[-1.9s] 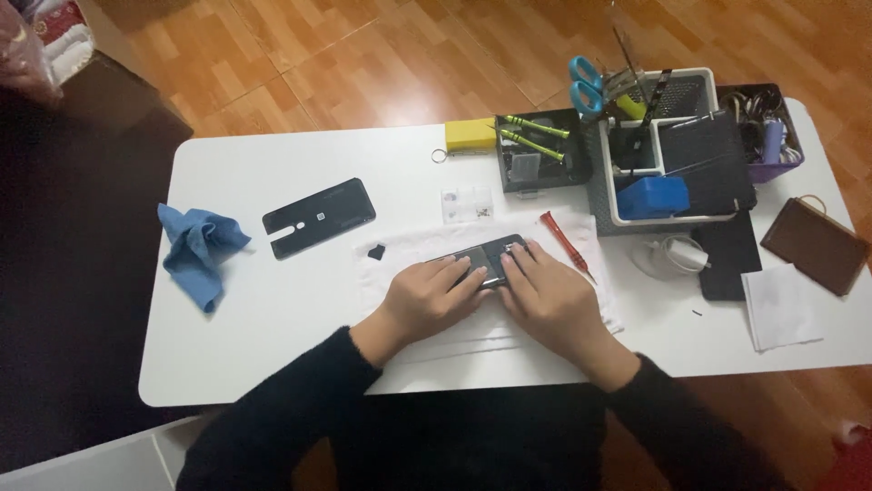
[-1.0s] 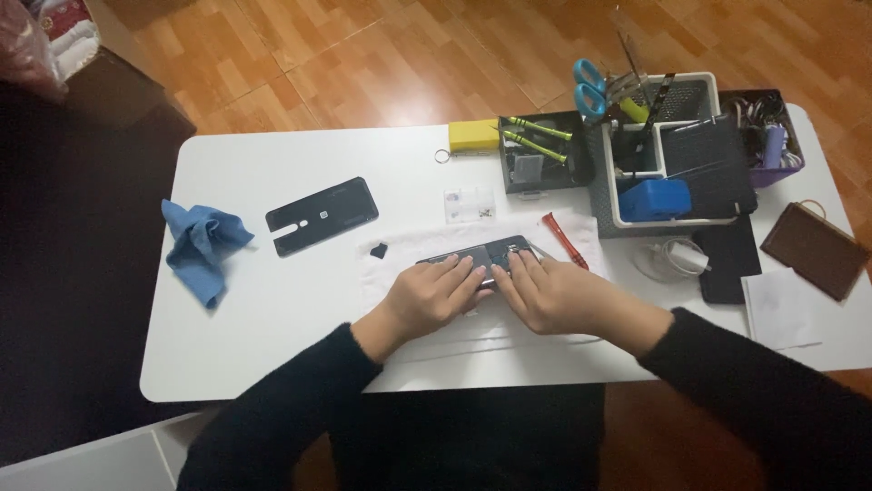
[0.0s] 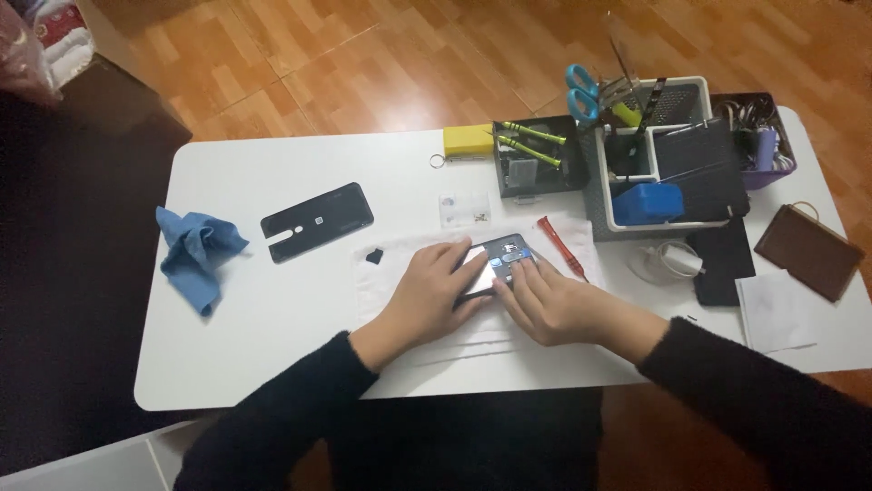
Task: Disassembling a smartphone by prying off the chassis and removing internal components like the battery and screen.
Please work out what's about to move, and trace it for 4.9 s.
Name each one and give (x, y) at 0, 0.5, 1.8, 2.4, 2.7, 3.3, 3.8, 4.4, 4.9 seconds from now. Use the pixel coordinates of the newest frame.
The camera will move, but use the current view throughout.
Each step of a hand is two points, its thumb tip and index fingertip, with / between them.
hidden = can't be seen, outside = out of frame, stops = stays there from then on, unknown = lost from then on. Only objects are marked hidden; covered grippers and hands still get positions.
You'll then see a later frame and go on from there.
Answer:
left hand: (483, 299)/(489, 253) (485, 299)/(490, 256) (476, 304)/(468, 238) (471, 306)/(458, 240) (471, 306)/(455, 238) (470, 305)/(456, 239) (437, 300)/(420, 246) (428, 301)/(417, 250) (421, 303)/(415, 254)
right hand: (518, 304)/(498, 288) (517, 304)/(496, 288) (512, 301)/(484, 286) (511, 297)/(486, 281) (487, 292)/(465, 273) (495, 303)/(472, 276) (490, 297)/(473, 271) (485, 294)/(471, 273) (486, 292)/(471, 270)

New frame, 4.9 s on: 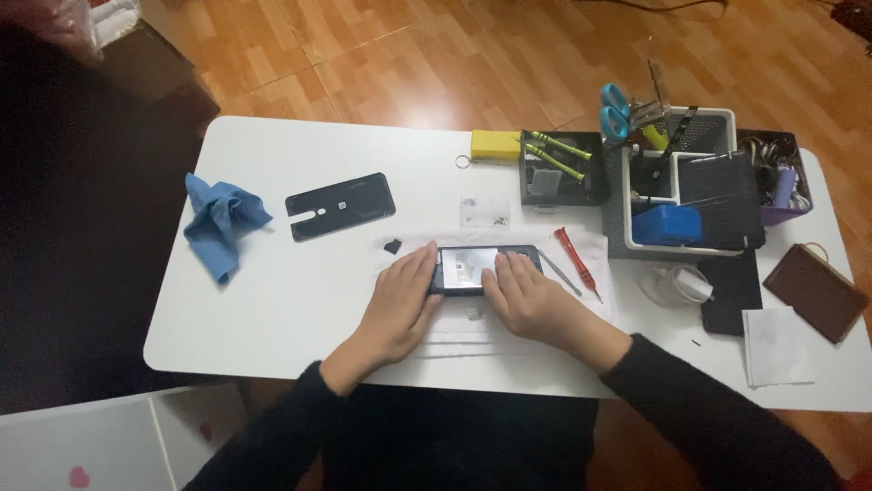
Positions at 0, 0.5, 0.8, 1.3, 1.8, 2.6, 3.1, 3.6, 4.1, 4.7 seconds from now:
black smartphone with exposed internals: (477, 269) (478, 269) (476, 269) (472, 254) (487, 237) (484, 259) (486, 266) stops
left hand: (434, 297)/(434, 249) (437, 301)/(441, 256) (441, 297)/(447, 258) (470, 268)/(467, 234) (512, 266)/(478, 181) (509, 282)/(497, 205) (503, 288)/(499, 210) (505, 289)/(497, 208) (511, 295)/(499, 214) (511, 297)/(480, 203)
right hand: (497, 294)/(486, 272) (496, 294)/(483, 274) (498, 291)/(481, 270) (507, 260)/(494, 251) (497, 268)/(489, 267) (502, 280)/(508, 234) (505, 294)/(509, 245) (513, 294)/(514, 237) (512, 275)/(500, 237) (526, 270)/(506, 247)

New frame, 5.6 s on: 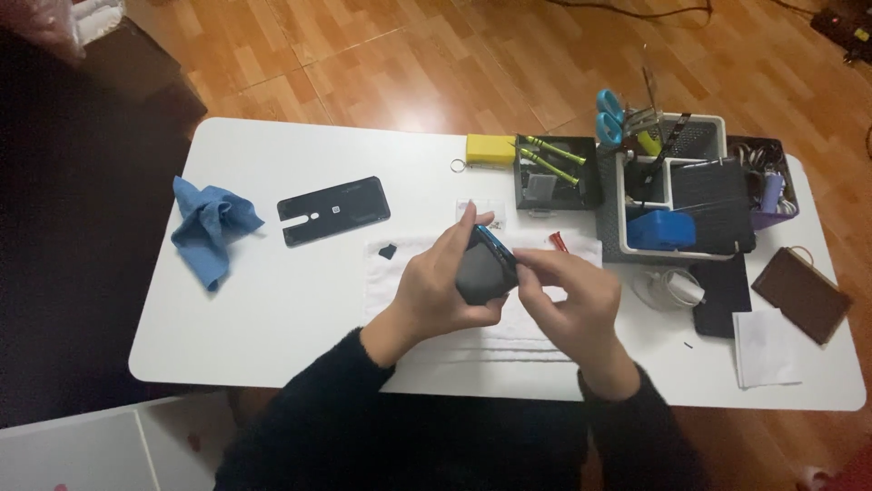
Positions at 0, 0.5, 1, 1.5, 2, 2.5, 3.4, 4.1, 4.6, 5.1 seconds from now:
black smartphone with exposed internals: (485, 270) (491, 283) (484, 284) (476, 268) (486, 270) (487, 275) (486, 274) (500, 285) (486, 283) (474, 280)
left hand: (506, 297)/(473, 205) (508, 304)/(489, 216) (495, 307)/(493, 225) (489, 294)/(473, 219) (489, 279)/(495, 238) (503, 288)/(519, 267) (516, 302)/(538, 289) (507, 316)/(523, 307) (482, 301)/(481, 295) (447, 307)/(464, 256)
right hand: (522, 269)/(518, 253) (508, 250)/(490, 228) (499, 239)/(486, 226) (488, 229)/(472, 214) (517, 273)/(500, 249) (534, 290)/(520, 280) (543, 299)/(538, 286) (527, 324)/(525, 297) (482, 350)/(492, 304) (471, 343)/(483, 305)

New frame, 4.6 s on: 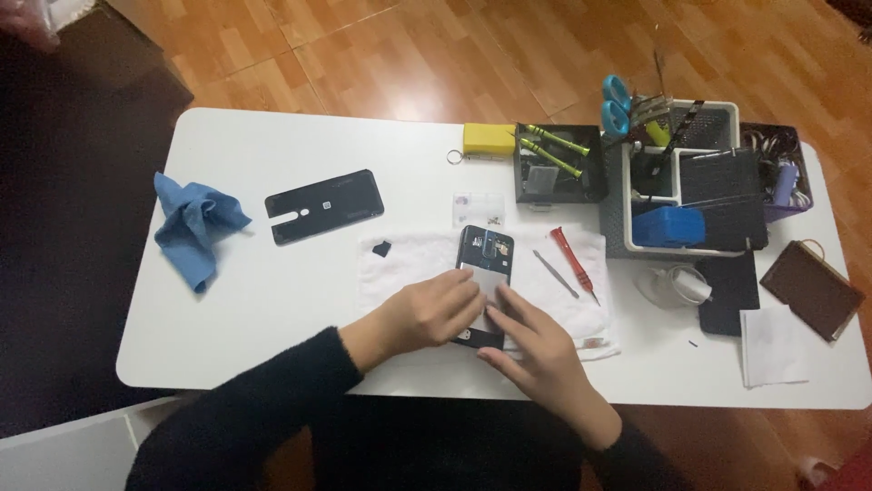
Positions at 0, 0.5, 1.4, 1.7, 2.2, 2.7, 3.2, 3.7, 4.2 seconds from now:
black smartphone with exposed internals: (484, 285) (472, 282) (472, 277) stops
left hand: (480, 305)/(479, 298) (444, 310)/(461, 257) (456, 309)/(477, 251) (454, 303)/(461, 279) (455, 300)/(463, 277) (448, 305)/(460, 272) (437, 294)/(457, 259) (440, 293)/(459, 257) (440, 294)/(462, 254)
right hand: (480, 354)/(490, 307) (468, 346)/(481, 308) (506, 303)/(490, 252) (493, 298)/(481, 261) (496, 294)/(483, 257) (498, 292)/(484, 257) (508, 296)/(494, 248) (530, 282)/(493, 248) (526, 260)/(500, 241)

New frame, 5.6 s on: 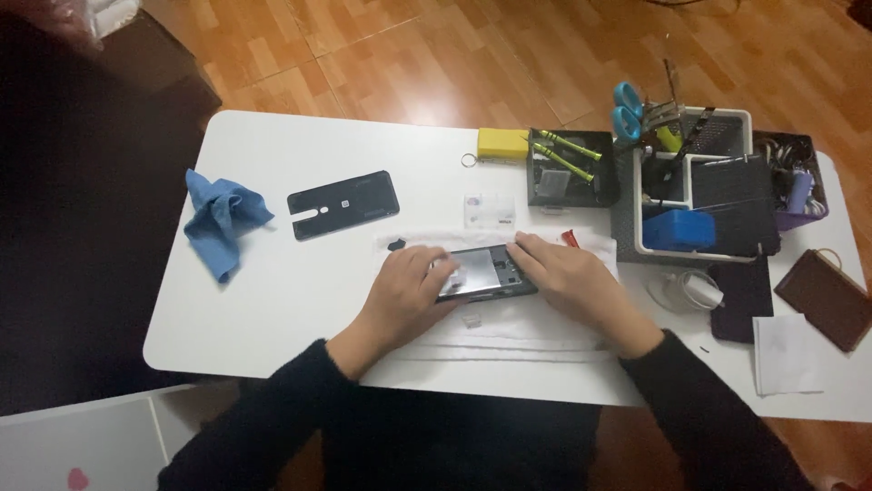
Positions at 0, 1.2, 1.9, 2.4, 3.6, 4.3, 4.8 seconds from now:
black smartphone with exposed internals: (477, 273) (479, 273) (479, 273) (484, 273) (486, 274) (493, 274) (497, 280)
left hand: (462, 292)/(459, 262) (465, 333)/(455, 311) (472, 334)/(471, 310) (509, 333)/(491, 305) (491, 336)/(509, 307) (478, 284)/(490, 260) (478, 291)/(492, 266)
right hand: (532, 265)/(511, 247) (545, 268)/(531, 257) (544, 266)/(529, 252) (541, 267)/(527, 251) (540, 265)/(527, 251) (542, 253)/(515, 237) (532, 266)/(516, 243)

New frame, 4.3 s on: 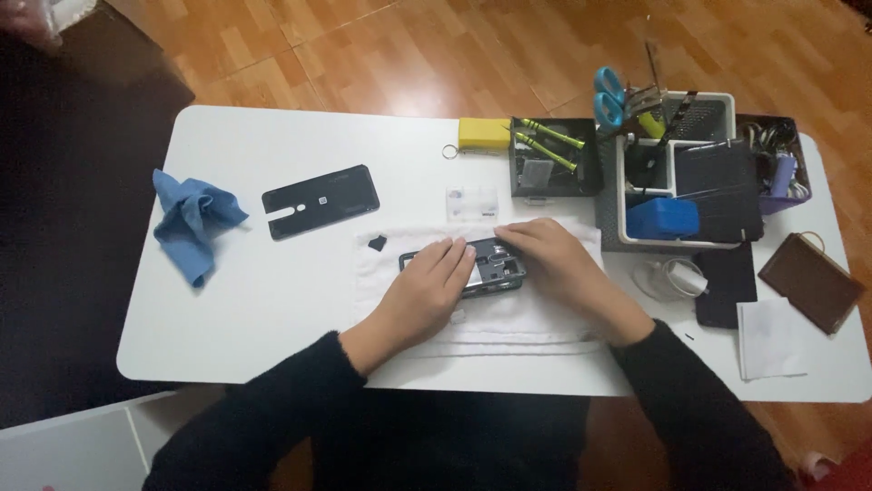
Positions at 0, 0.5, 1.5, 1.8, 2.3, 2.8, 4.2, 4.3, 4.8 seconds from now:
left hand: (462, 279)/(474, 254) (462, 286)/(476, 261) (465, 287)/(477, 255) (459, 283)/(477, 255) (454, 284)/(475, 254) (478, 309)/(475, 243) (480, 322)/(471, 247) (480, 326)/(471, 248) (481, 318)/(471, 246)
right hand: (526, 245)/(498, 230) (517, 259)/(499, 236) (520, 256)/(509, 238) (525, 255)/(509, 241) (523, 254)/(505, 238) (522, 251)/(507, 236) (525, 261)/(507, 244) (525, 259)/(507, 244) (502, 292)/(492, 239)

